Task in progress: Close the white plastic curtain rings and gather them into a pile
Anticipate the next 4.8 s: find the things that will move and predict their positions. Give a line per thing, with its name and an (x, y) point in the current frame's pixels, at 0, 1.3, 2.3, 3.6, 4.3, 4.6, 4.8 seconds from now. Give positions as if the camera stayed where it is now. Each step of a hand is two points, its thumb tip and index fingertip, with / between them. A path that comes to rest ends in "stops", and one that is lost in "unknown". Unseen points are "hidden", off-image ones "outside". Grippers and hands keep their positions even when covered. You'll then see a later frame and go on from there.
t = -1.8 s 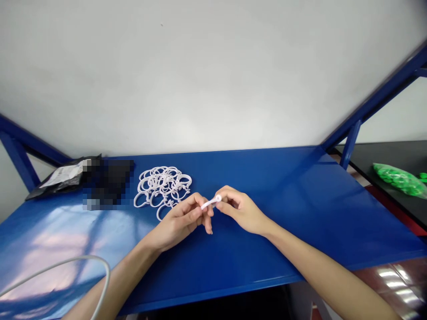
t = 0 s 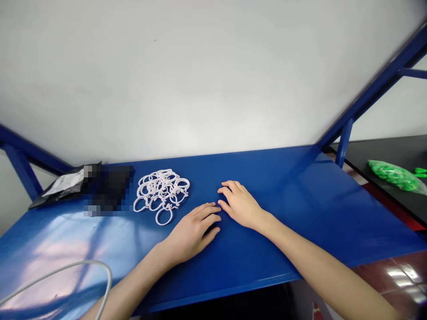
white plastic curtain ring: hidden hidden (207, 194) (208, 202) (208, 210) (231, 182) (255, 174)
left hand: (219, 228)/(224, 222) (176, 190)/(182, 184) (195, 197)/(200, 192) (204, 203)/(204, 203) (206, 212)/(208, 214) (198, 202)/(195, 198) (196, 203)/(194, 205)
right hand: (221, 200)/(218, 192) (220, 202)/(217, 193) (215, 203)/(211, 185) (211, 204)/(207, 204) (209, 214)/(209, 215) (230, 185)/(232, 187) (253, 173)/(256, 175)

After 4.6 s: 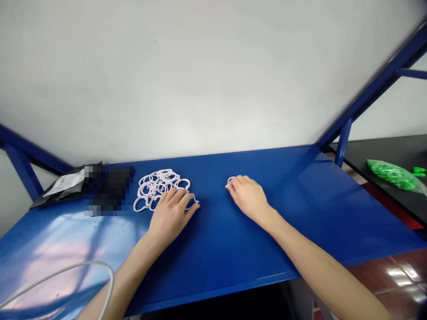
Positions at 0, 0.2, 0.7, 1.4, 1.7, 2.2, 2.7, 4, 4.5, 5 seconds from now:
white plastic curtain ring: (231, 181) (254, 173) (261, 171) stops
white plastic curtain ring: (191, 200) (192, 200) (208, 207) (208, 213) (215, 191) (239, 184) (258, 177) stops
white plastic curtain ring: hidden hidden hidden hidden hidden hidden (208, 205) (238, 178) (259, 173) (259, 173)
white plastic curtain ring: hidden hidden hidden hidden hidden hidden hidden hidden (200, 202) (210, 208)
left hand: (198, 202)/(195, 198) (197, 203)/(194, 204) (204, 208)/(205, 212) (206, 213)/(209, 217) (192, 198)/(199, 194) (182, 189)/(185, 190) (204, 207)/(205, 207) (189, 199)/(186, 192) (198, 204)/(203, 202) (205, 210)/(207, 211)
right hand: (230, 185)/(232, 187) (253, 173)/(256, 174) (212, 207)/(208, 208) (210, 214)/(210, 218) (216, 195)/(217, 197) (237, 177)/(238, 172) (211, 207)/(208, 204) (236, 179)/(238, 181) (216, 201)/(213, 191) (210, 211)/(205, 211)

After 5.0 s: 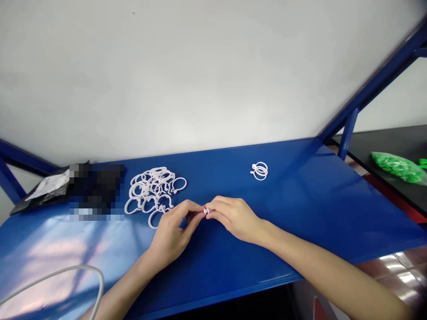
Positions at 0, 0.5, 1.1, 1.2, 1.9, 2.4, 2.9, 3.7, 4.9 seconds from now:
white plastic curtain ring: (206, 212) (207, 214) (242, 171) (249, 171) (252, 170) (252, 170) (252, 170) hidden hidden
white plastic curtain ring: (179, 184) (179, 184) (179, 184) (179, 188) (200, 211) (204, 213) (205, 217) (251, 170) hidden
left hand: (202, 212)/(204, 213) (202, 216)/(207, 216) (183, 191)/(183, 185) (180, 192)/(181, 192) (203, 210)/(204, 207) (201, 208)/(203, 207) (202, 216)/(204, 219) (162, 184)/(164, 178) (202, 214)/(207, 214)
right hand: (207, 213)/(202, 213) (212, 214)/(207, 215) (238, 176)/(240, 177) (247, 172)/(250, 173) (206, 217)/(204, 214) (208, 210)/(206, 209) (208, 215)/(208, 220) (251, 169)/(253, 167) (206, 216)/(207, 218)

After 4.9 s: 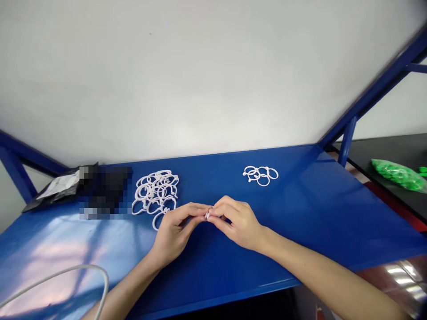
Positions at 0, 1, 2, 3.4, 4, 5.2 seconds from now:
white plastic curtain ring: (208, 214) (217, 196) hidden hidden hidden hidden
white plastic curtain ring: hidden hidden (214, 208) (215, 212) (252, 169) hidden
left hand: (206, 215)/(210, 215) (204, 202)/(206, 196) (214, 200)/(214, 200) (215, 210)/(219, 210) (158, 198)/(170, 189) (208, 205)/(208, 205)
right hand: (209, 217)/(210, 219) (215, 201)/(215, 202) (214, 205)/(217, 206) (218, 207)/(215, 215) (250, 170)/(250, 171) (212, 204)/(209, 206)

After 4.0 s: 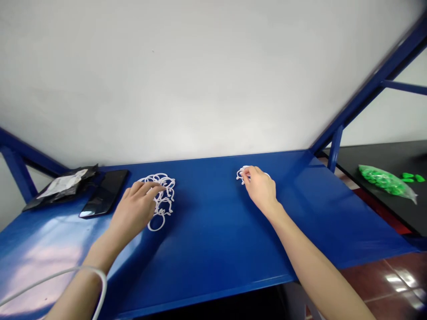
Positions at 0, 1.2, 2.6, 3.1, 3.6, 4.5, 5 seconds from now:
left hand: (155, 198)/(167, 190) (202, 205)/(202, 205) (169, 193)/(172, 191) (199, 206)/(201, 205) (199, 214)/(204, 221) (175, 200)/(180, 196) (198, 211)/(199, 209)
right hand: (243, 173)/(244, 174) (206, 204)/(203, 205) (209, 205)/(208, 196) (205, 206)/(205, 208) (205, 216)/(207, 222) (221, 194)/(222, 189) (204, 210)/(202, 210)

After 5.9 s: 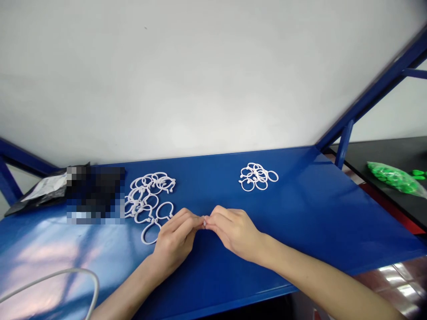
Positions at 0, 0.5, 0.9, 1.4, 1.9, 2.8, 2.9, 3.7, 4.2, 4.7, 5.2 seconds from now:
white plastic curtain ring: (204, 222) (239, 174) hidden hidden hidden hidden hidden hidden hidden hidden hidden
white plastic curtain ring: (165, 212) (173, 212) (179, 213) (198, 212) (202, 215) (218, 191) (233, 177) stops
white plastic curtain ring: hidden hidden hidden hidden hidden hidden hidden (203, 209) (202, 212) (203, 218) (213, 198)
left hand: (197, 219)/(205, 225) (178, 207)/(177, 205) (179, 216)/(182, 219) (197, 219)/(199, 221) (198, 214)/(198, 216) (185, 198)/(193, 190) (168, 191)/(174, 180) (200, 211)/(202, 218) (199, 208)/(200, 210) (198, 218)/(202, 225) (186, 202)/(191, 193)
right hand: (207, 224)/(209, 229) (234, 177)/(235, 178) (225, 190)/(224, 185) (205, 223)/(200, 216) (206, 217)/(204, 214) (217, 197)/(218, 198) (230, 181)/(229, 182) (211, 205)/(210, 204) (208, 211)/(201, 207) (206, 218)/(204, 222) (212, 203)/(211, 204)

